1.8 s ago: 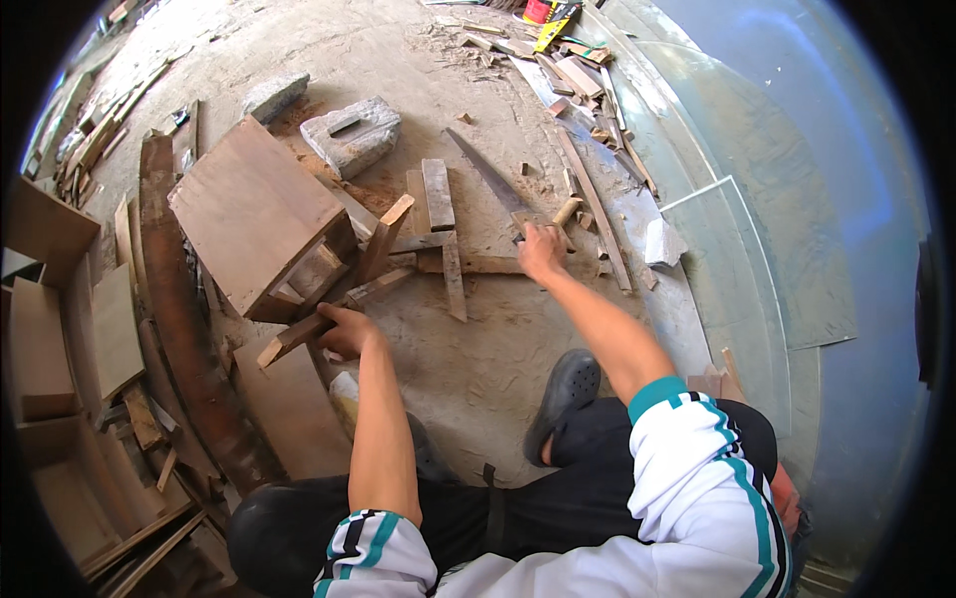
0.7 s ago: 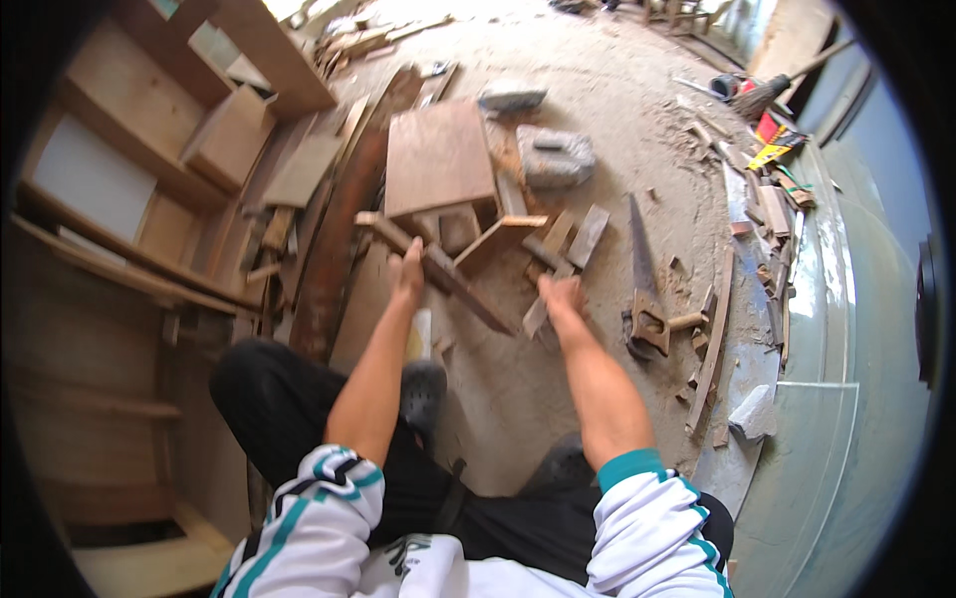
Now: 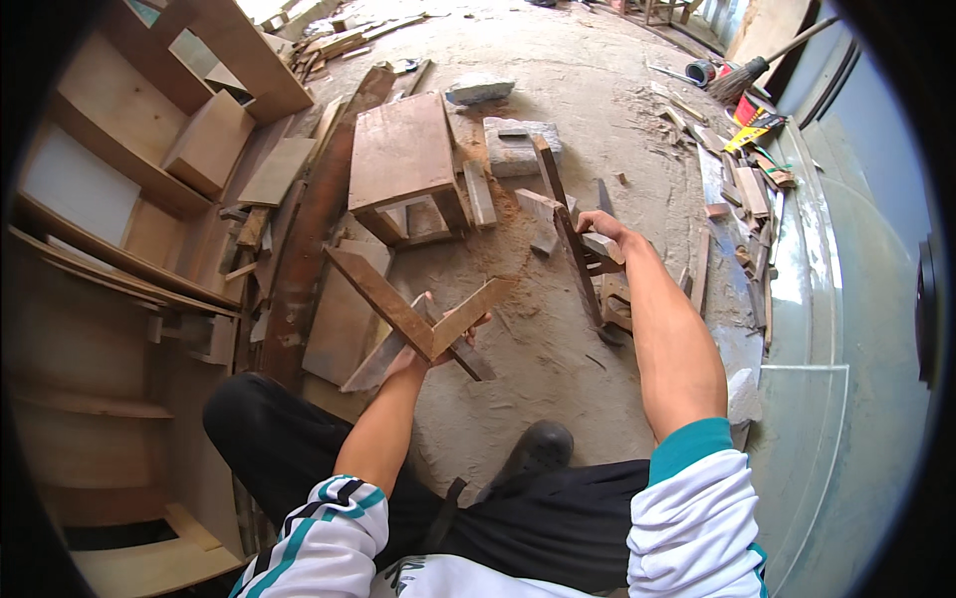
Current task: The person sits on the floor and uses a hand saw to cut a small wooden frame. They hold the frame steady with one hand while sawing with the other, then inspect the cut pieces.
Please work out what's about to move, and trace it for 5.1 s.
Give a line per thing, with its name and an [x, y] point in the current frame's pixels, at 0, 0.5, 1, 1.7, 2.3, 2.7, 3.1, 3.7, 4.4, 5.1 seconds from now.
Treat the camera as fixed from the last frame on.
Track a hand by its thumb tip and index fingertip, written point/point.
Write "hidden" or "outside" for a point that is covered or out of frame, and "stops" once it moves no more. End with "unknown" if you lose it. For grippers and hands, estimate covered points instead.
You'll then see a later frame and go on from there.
crossed wooden frame: [423, 329] [457, 328] [443, 345] [430, 347] [430, 347] [450, 355] [456, 359] [451, 356] [460, 356] [451, 355]
crossed wooden frame: [569, 235] [602, 227] [530, 225] [467, 343] [464, 344] [467, 346] [467, 346] [467, 344] [478, 345] [469, 343]
left hand: [428, 291]/[475, 301] [488, 321]/[501, 324] [478, 361]/[484, 365] [388, 310]/[397, 322] [411, 331]/[411, 333] [415, 391]/[413, 362] [415, 398]/[411, 385] [424, 399]/[411, 383] [429, 315]/[427, 332] [439, 322]/[429, 333]
right hand: [572, 226]/[572, 235] [611, 220]/[604, 229] [538, 249]/[542, 244] [483, 373]/[485, 336] [485, 363]/[492, 334] [499, 404]/[521, 372] [520, 408]/[521, 381] [501, 398]/[523, 367] [514, 325]/[519, 342] [495, 328]/[509, 345]

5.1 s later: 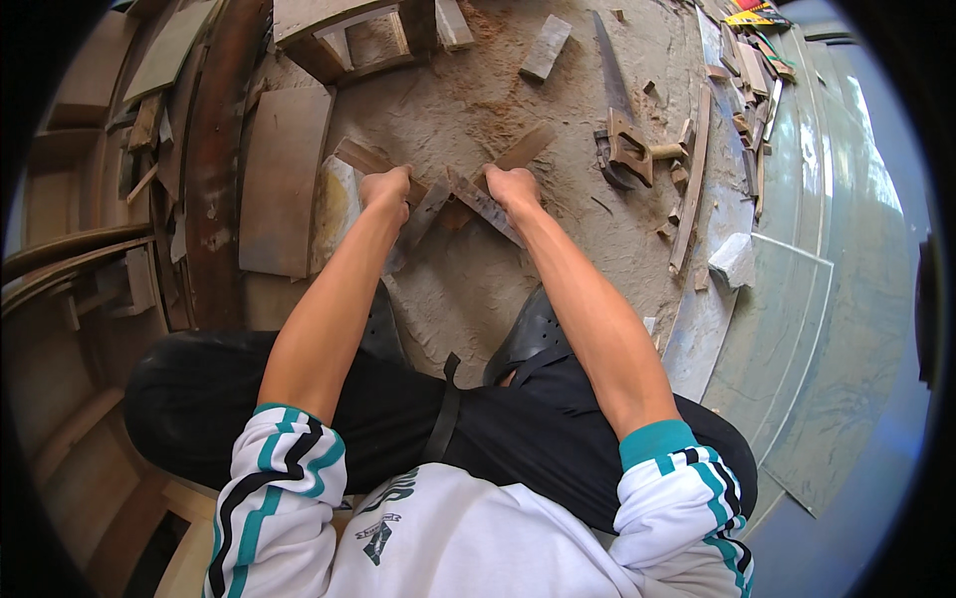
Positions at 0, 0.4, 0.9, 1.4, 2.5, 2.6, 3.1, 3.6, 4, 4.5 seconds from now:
crossed wooden frame: [447, 205] [444, 204] [446, 199] [445, 197] [452, 48] [444, 48] [424, 94] [410, 87] [441, 127] [422, 195]
crossed wooden frame: [450, 187] [444, 188] [450, 186] [449, 186] [473, 96] [461, 91] [428, 91] [431, 100] [432, 112] [420, 179]
left hand: [409, 166]/[395, 181] [404, 167]/[397, 184] [404, 166]/[392, 179] [413, 150]/[397, 174] [421, 100]/[405, 78] [407, 88]/[393, 73] [369, 90]/[379, 95] [380, 94]/[377, 92] [441, 171]/[413, 139] [422, 235]/[427, 226]
right hand: [485, 166]/[500, 186] [483, 163]/[495, 187] [481, 171]/[491, 193] [489, 171]/[492, 175] [528, 92]/[518, 73] [521, 84]/[513, 68] [486, 68]/[492, 74] [485, 78]/[488, 81] [502, 67]/[490, 87] [455, 114]/[459, 122]

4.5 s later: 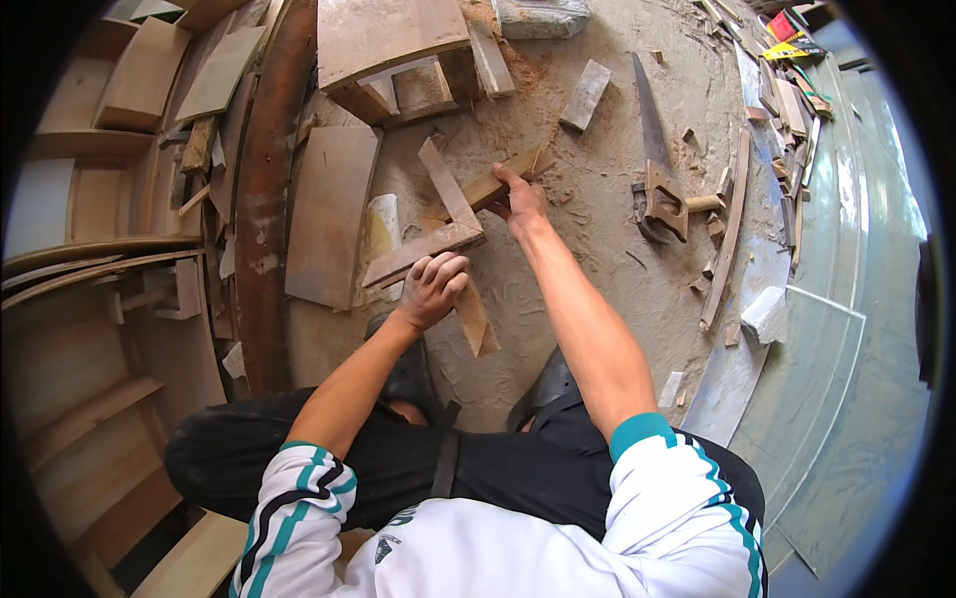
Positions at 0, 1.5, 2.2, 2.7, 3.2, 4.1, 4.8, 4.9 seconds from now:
crossed wooden frame: [459, 248] [481, 247] [479, 253] [479, 233] stops
crossed wooden frame: [459, 229] [479, 230] [480, 231] [481, 222] stops
left hand: [460, 281]/[464, 275] [496, 240]/[480, 190] [502, 239]/[485, 189] [498, 247]/[480, 197] [495, 242]/[478, 193] stops
right hand: [497, 163]/[501, 170] [501, 168]/[510, 193] [505, 267]/[504, 259] [570, 243]/[574, 247] [639, 272]/[663, 264] [701, 278]/[723, 277] [629, 261]/[634, 260] [617, 247]/[622, 248]

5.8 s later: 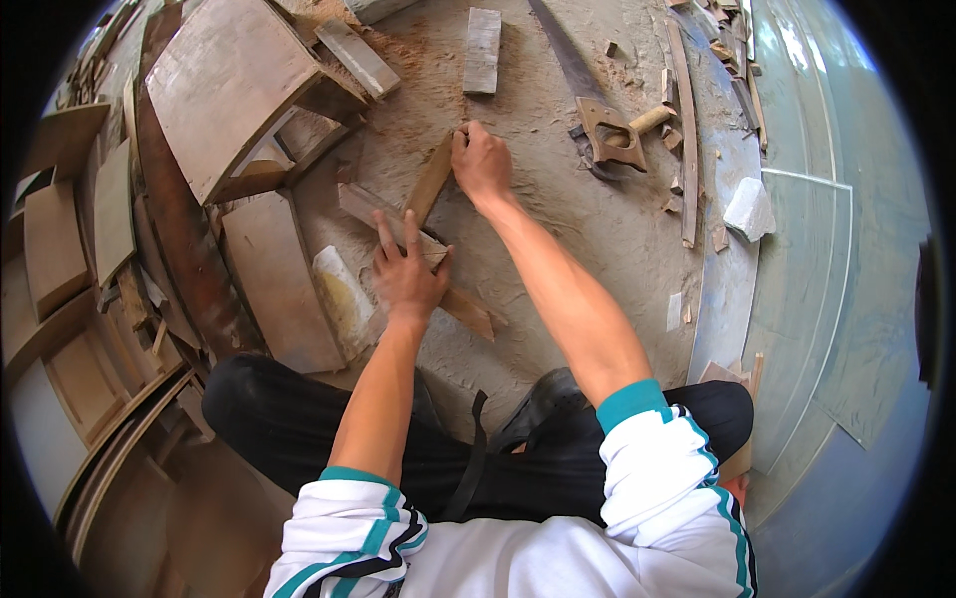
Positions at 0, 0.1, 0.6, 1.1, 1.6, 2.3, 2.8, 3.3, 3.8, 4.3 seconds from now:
right hand: [460, 133]/[463, 137] [458, 134]/[463, 141] [460, 140]/[465, 148] [475, 181]/[478, 189] [459, 134]/[464, 141] [517, 290]/[516, 289] [492, 315]/[492, 316] [489, 318]/[490, 323] [504, 334]/[503, 336] [491, 313]/[489, 316]

